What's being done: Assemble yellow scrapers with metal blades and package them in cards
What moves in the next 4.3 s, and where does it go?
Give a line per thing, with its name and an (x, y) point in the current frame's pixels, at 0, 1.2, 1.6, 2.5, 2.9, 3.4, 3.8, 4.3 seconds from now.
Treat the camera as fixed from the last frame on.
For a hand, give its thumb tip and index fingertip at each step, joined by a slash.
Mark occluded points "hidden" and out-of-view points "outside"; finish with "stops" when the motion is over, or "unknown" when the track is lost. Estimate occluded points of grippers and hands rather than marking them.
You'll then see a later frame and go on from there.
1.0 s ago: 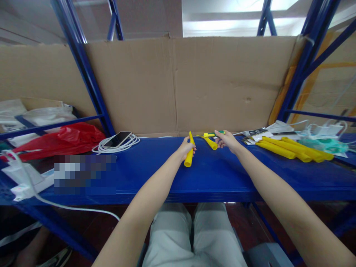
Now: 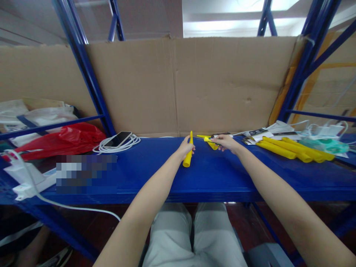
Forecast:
green and yellow screwdriver: (215, 141) (220, 150) stops
left hand: (194, 147)/(190, 136) (198, 150)/(198, 137) (197, 150)/(198, 138) (190, 148)/(186, 136) (190, 149)/(187, 140) stops
right hand: (210, 139)/(213, 141) (210, 149)/(213, 149) (210, 150)/(213, 149) (215, 153)/(215, 151) (215, 153)/(215, 151) (215, 145)/(216, 147) (227, 136)/(229, 134) (223, 137)/(230, 133)

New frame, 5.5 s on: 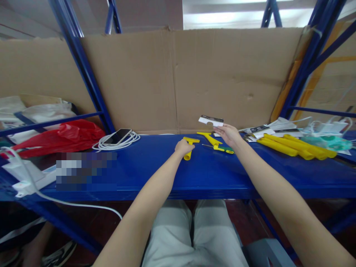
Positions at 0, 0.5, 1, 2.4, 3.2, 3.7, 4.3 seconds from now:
yellow scraper: (189, 148) (184, 140) (174, 137) (180, 134) (202, 147) (207, 148) (209, 151)
black and white packaging card: (211, 121) (202, 124) (196, 131) (192, 133) (195, 130) (197, 129) (194, 138)
left hand: (194, 146)/(189, 147) (186, 135)/(186, 135) (174, 133)/(173, 130) (180, 124)/(182, 126) (191, 134)/(191, 132) (184, 121)/(192, 126) (191, 137)/(189, 131)
right hand: (217, 127)/(218, 124) (210, 131)/(211, 129) (206, 133)/(207, 132) (200, 136)/(206, 137) (202, 134)/(206, 134) (204, 132)/(207, 133) (201, 139)/(206, 139)

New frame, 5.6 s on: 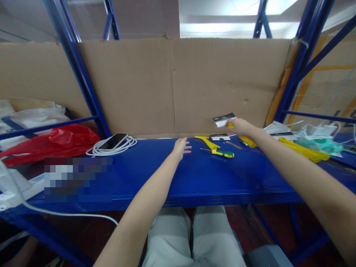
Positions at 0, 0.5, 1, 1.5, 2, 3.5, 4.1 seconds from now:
yellow scraper: (242, 136) (284, 141) (286, 142) (289, 144) stops
green and yellow screwdriver: (221, 154) (221, 154) (221, 154) (221, 154) (221, 154) (221, 153) (236, 153)
black and white packaging card: (224, 120) (268, 131) stops
yellow scraper: (208, 143) (208, 143) (208, 143) (208, 143) (206, 142) hidden (188, 149)
left hand: (186, 138)/(188, 138) (192, 141)/(193, 141) (193, 141)/(195, 141) stops
right hand: (229, 128)/(226, 127) (276, 139)/(270, 135) unknown

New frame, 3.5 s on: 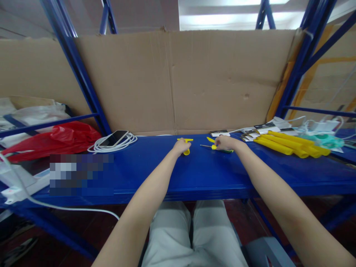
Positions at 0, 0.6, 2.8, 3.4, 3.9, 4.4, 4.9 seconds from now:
green and yellow screwdriver: (220, 148) (234, 148) (241, 147) stops
metal scraper blade: hidden hidden (228, 133) (203, 137) (205, 140) stops
right hand: (218, 149)/(214, 147) (235, 148)/(229, 147) (230, 135)/(231, 136) (208, 140)/(207, 143) (210, 145)/(210, 147) (209, 146)/(209, 148) (208, 144)/(212, 146)

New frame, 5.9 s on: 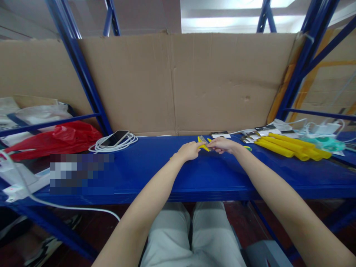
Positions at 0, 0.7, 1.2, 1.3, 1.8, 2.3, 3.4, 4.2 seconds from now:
metal scraper blade: (206, 143) (214, 147) (204, 145) (203, 146) (200, 147) (199, 148) (203, 148) (206, 148)
small yellow clamp plate: (210, 140) (210, 140) (210, 140) (210, 140) (211, 141) (210, 139) (202, 142) (202, 146)
left hand: (200, 150)/(205, 143) (206, 152)/(212, 145) (198, 151)/(203, 145) (196, 151)/(201, 146) (193, 152)/(198, 148) (192, 152)/(198, 148) (195, 151)/(197, 141) (198, 152)/(200, 141)
right hand: (204, 145)/(212, 146) (207, 140)/(209, 142) (219, 142)/(219, 143) (217, 143)/(218, 144) (215, 143)/(215, 142) (215, 139)/(215, 140) (199, 140)/(204, 142) (199, 143)/(205, 145)

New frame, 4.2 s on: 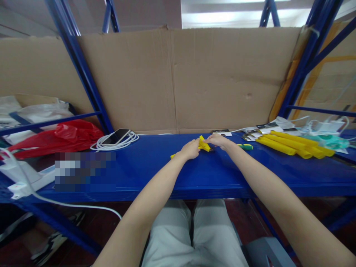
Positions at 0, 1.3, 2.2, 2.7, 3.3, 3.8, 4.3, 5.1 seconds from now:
small yellow clamp plate: (204, 143) (207, 143) (202, 137) (203, 140) (208, 143) (208, 142) (210, 145) (211, 147)
left hand: (199, 150)/(200, 139) (201, 147)/(206, 143) (196, 143)/(201, 138) (198, 145)/(203, 139) (202, 147)/(207, 142) (203, 146)/(206, 140) (204, 148)/(208, 144) (205, 150)/(209, 146)
right hand: (200, 141)/(206, 143) (204, 141)/(205, 142) (202, 140)/(204, 142) (205, 140)/(205, 141) (206, 140)/(207, 139) (208, 138)/(208, 138) (230, 140)/(227, 137) (227, 141)/(223, 138)

